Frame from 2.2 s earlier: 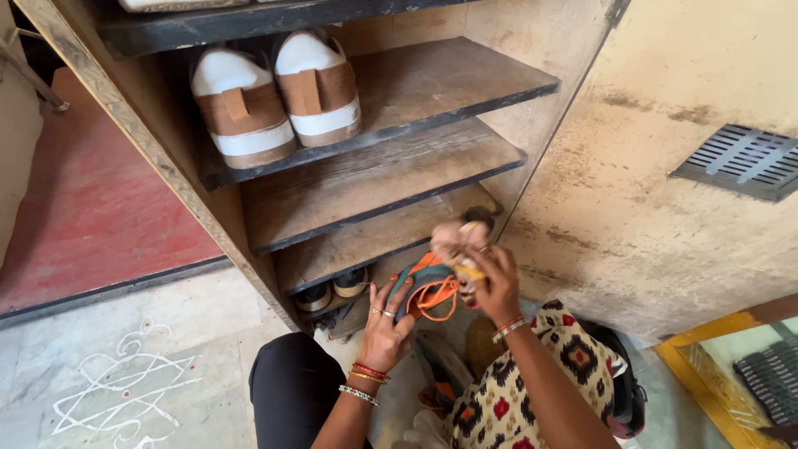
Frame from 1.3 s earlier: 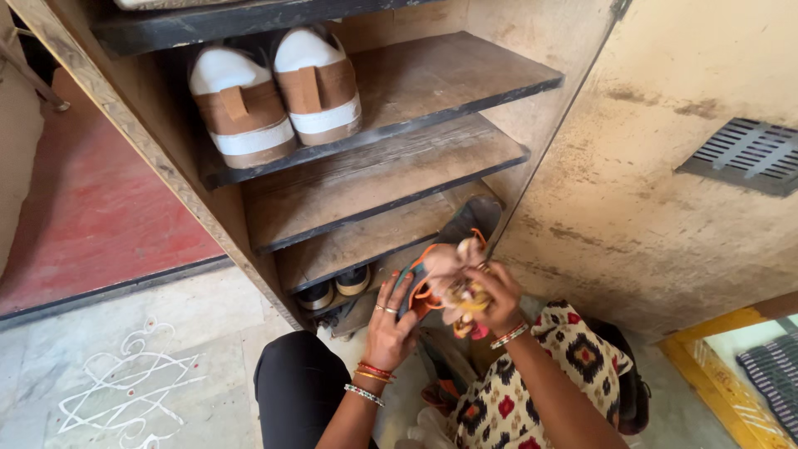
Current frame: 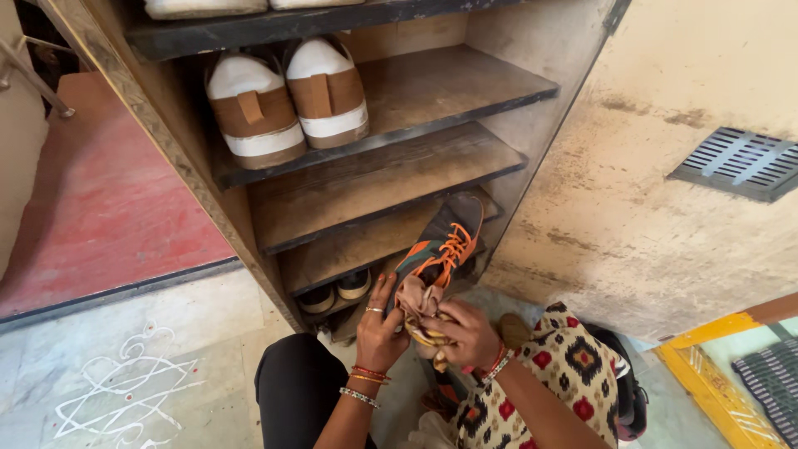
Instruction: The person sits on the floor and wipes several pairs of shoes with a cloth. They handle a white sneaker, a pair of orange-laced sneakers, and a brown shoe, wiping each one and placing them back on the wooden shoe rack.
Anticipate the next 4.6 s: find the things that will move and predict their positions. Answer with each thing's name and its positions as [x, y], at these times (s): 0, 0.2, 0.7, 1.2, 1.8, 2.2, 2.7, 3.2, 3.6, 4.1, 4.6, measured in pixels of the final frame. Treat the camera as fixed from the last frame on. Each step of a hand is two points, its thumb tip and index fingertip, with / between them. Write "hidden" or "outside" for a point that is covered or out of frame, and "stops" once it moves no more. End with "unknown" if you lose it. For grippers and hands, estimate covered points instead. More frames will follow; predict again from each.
grey and teal sneaker with orange laces: [439, 253] [434, 261] [449, 262] [441, 235] [425, 173] stops
patterned wiping cloth: [423, 314] [460, 291] [502, 274] [521, 274] [546, 279] [632, 410] outside outside outside outside outside
left hand: [407, 317]/[401, 313] [416, 317]/[403, 313] [429, 324]/[412, 320] [435, 301]/[414, 298] [449, 200]/[414, 187] [465, 239]/[419, 199] [534, 336]/[516, 293] [510, 351]/[505, 326] [502, 349]/[497, 332] [500, 346]/[496, 330] [499, 354]/[493, 342]
right hand: [440, 331]/[432, 316] [466, 297]/[467, 284] [516, 275]/[521, 259] [545, 264]/[545, 253] [573, 275]/[567, 266] [665, 410]/[656, 388] [521, 437]/[535, 431] [533, 443]/[562, 442] outside [491, 432]/[494, 399] [475, 399]/[482, 382]

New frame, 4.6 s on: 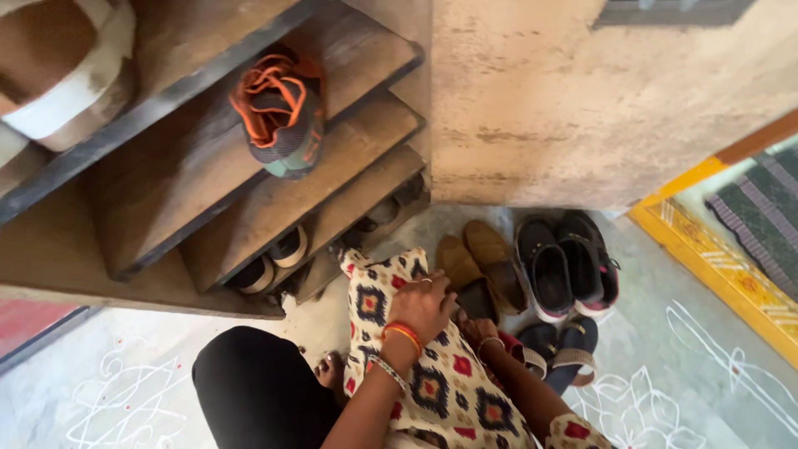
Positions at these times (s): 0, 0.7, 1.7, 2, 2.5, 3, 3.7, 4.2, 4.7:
grey and teal sneaker with orange laces: hidden hidden [393, 223] [382, 231] [393, 260] [386, 234] [385, 256] stops
patterned wiping cloth: [502, 375] [500, 354] [438, 359] [381, 278] [333, 240] [322, 280] [317, 250] [320, 239] [317, 250]
left hand: [452, 296]/[444, 284] [448, 297]/[440, 287] [371, 276]/[375, 270] [356, 308]/[354, 287] [361, 323]/[352, 286] [354, 316]/[347, 296] [355, 309]/[343, 298] [342, 309]/[334, 283] [340, 307]/[331, 280]
right hand: [458, 326]/[462, 308] [458, 321]/[460, 314] [411, 312]/[414, 292] [394, 255]/[391, 237] [355, 270]/[341, 251] [356, 296]/[341, 285] [344, 265]/[331, 248] [348, 260]/[340, 242] [345, 278]/[339, 259]

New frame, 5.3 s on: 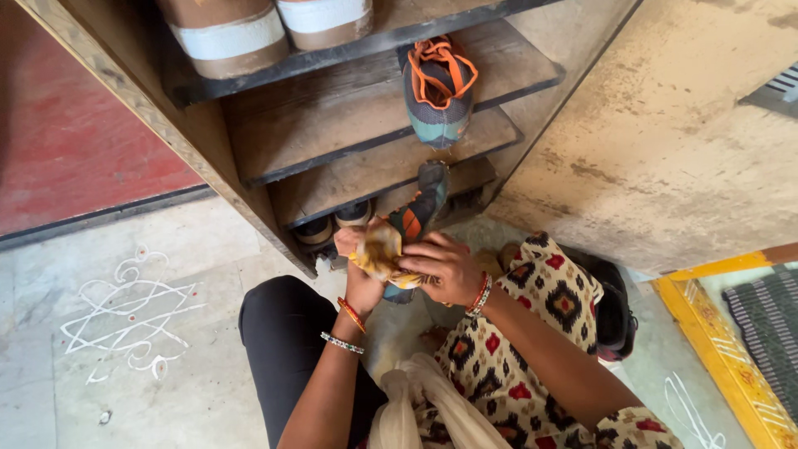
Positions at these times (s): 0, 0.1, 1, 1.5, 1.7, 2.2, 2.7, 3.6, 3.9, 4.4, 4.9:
grey and teal sneaker with orange laces: [414, 227] [416, 221] [414, 224] [420, 200] [412, 201] [394, 206] [389, 223] [392, 225] stops
patterned wiping cloth: [378, 252] [389, 248] [382, 261] [416, 226] [404, 224] [380, 246] [428, 222] [410, 228] [402, 232] [409, 227] [424, 226]
left hand: [399, 267]/[396, 246] [402, 269]/[401, 249] [399, 262]/[396, 244] [399, 273]/[402, 253] [387, 265]/[392, 245] [360, 233]/[373, 230] [376, 244]/[374, 232] [392, 249]/[386, 233] [399, 254]/[389, 232] [403, 261]/[393, 236] [402, 258]/[394, 243]
right hand: [417, 272]/[407, 259] [417, 266]/[412, 247] [420, 282]/[417, 269] [440, 260]/[436, 236] [427, 256]/[422, 229] [411, 270]/[396, 242] [447, 238]/[448, 216] [441, 250]/[435, 228] [419, 270]/[417, 246] [420, 265]/[418, 247] [426, 261]/[426, 242]

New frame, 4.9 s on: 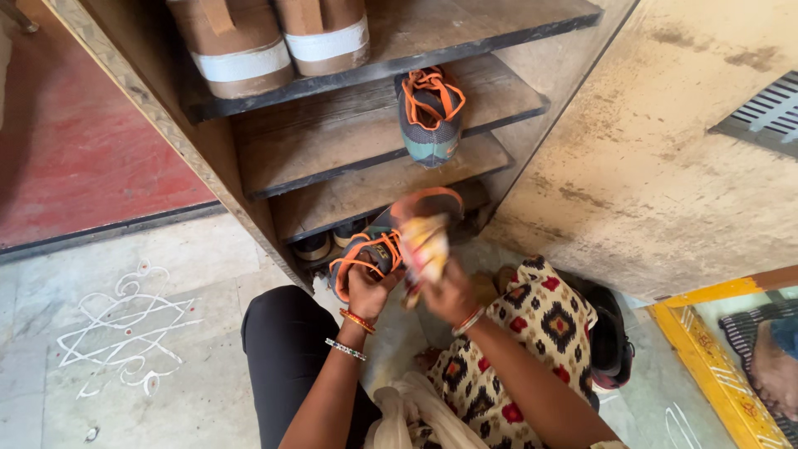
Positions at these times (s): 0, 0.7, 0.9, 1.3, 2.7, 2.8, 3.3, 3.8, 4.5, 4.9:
grey and teal sneaker with orange laces: [393, 244] [392, 243] [390, 244] [391, 244] [402, 238] [395, 245] [386, 250] stops
patterned wiping cloth: [421, 242] [399, 254] [431, 229] [442, 231] [390, 258] [419, 245] [435, 225] [404, 253] [403, 259] [408, 244]
left hand: [400, 273]/[392, 258] [394, 274]/[390, 255] [400, 275]/[392, 254] [400, 276]/[390, 259] [401, 274]/[395, 256] [405, 275]/[397, 261] [376, 261]/[376, 262] [372, 252]/[383, 248] stops
right hand: [423, 277]/[423, 258] [422, 272]/[418, 251] [441, 259]/[443, 233] [455, 251]/[461, 224] [416, 279]/[417, 258] [435, 265]/[438, 239] [444, 254]/[447, 228] [426, 275]/[421, 254] stops

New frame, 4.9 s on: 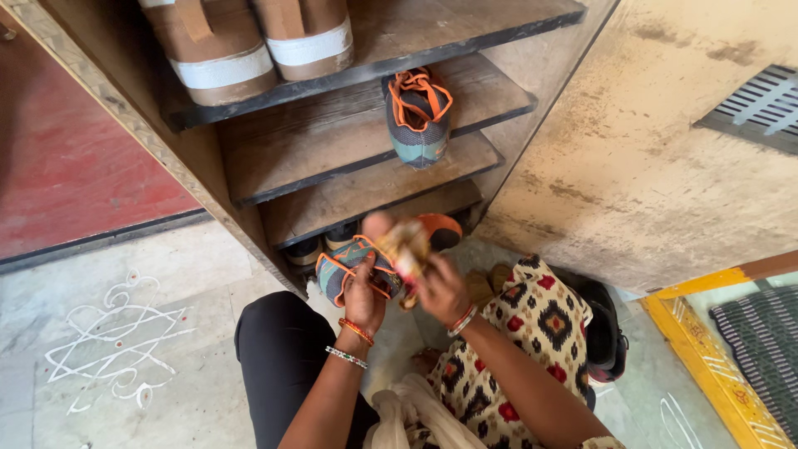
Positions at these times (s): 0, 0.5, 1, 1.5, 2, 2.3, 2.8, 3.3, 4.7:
patterned wiping cloth: [403, 247] [416, 243] [431, 232] [435, 233] [442, 234] [406, 260] [430, 268] [427, 257] [410, 266]
left hand: [367, 260]/[376, 256] [365, 257]/[372, 258] [367, 259]/[375, 255] [366, 260]/[375, 258] [370, 261]/[379, 261] [374, 260]/[382, 272] [415, 280]/[409, 281] [365, 258]/[373, 250] [361, 255]/[390, 253]
right hand: [416, 275]/[418, 259] [427, 270]/[432, 259] [434, 266]/[441, 247] [441, 260]/[446, 239] [441, 251]/[467, 224] [428, 273]/[433, 247] [441, 273]/[436, 251] [439, 265]/[444, 243] [419, 284]/[421, 258]

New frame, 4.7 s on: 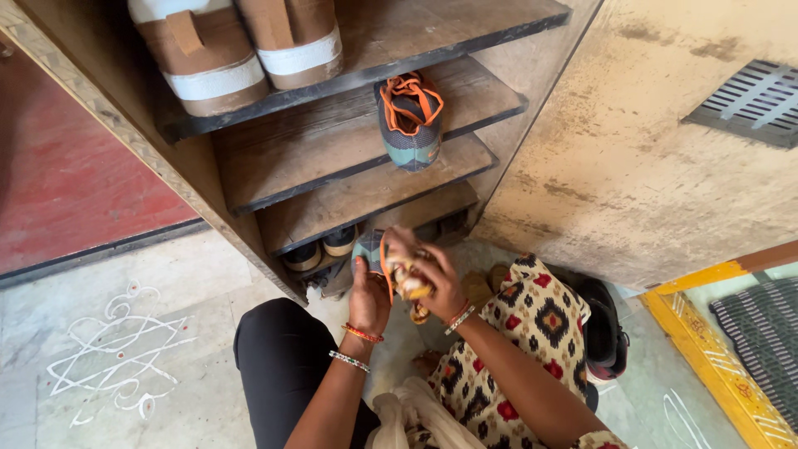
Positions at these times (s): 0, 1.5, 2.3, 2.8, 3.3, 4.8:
grey and teal sneaker with orange laces: [378, 259] [379, 272] [385, 274] [410, 276] [405, 276] [417, 258]
patterned wiping cloth: [407, 266] [417, 263] [408, 286] [431, 256] [428, 259] [427, 278]
left hand: [356, 257]/[386, 254] [399, 277]/[394, 286] [402, 301]/[409, 288] [412, 308]/[413, 274] [417, 300]/[417, 289] [419, 339]/[431, 325]
right hand: [415, 283]/[417, 257] [421, 276]/[421, 251] [414, 305]/[413, 284] [447, 269]/[440, 255] [439, 269]/[437, 254] [428, 296]/[429, 276]

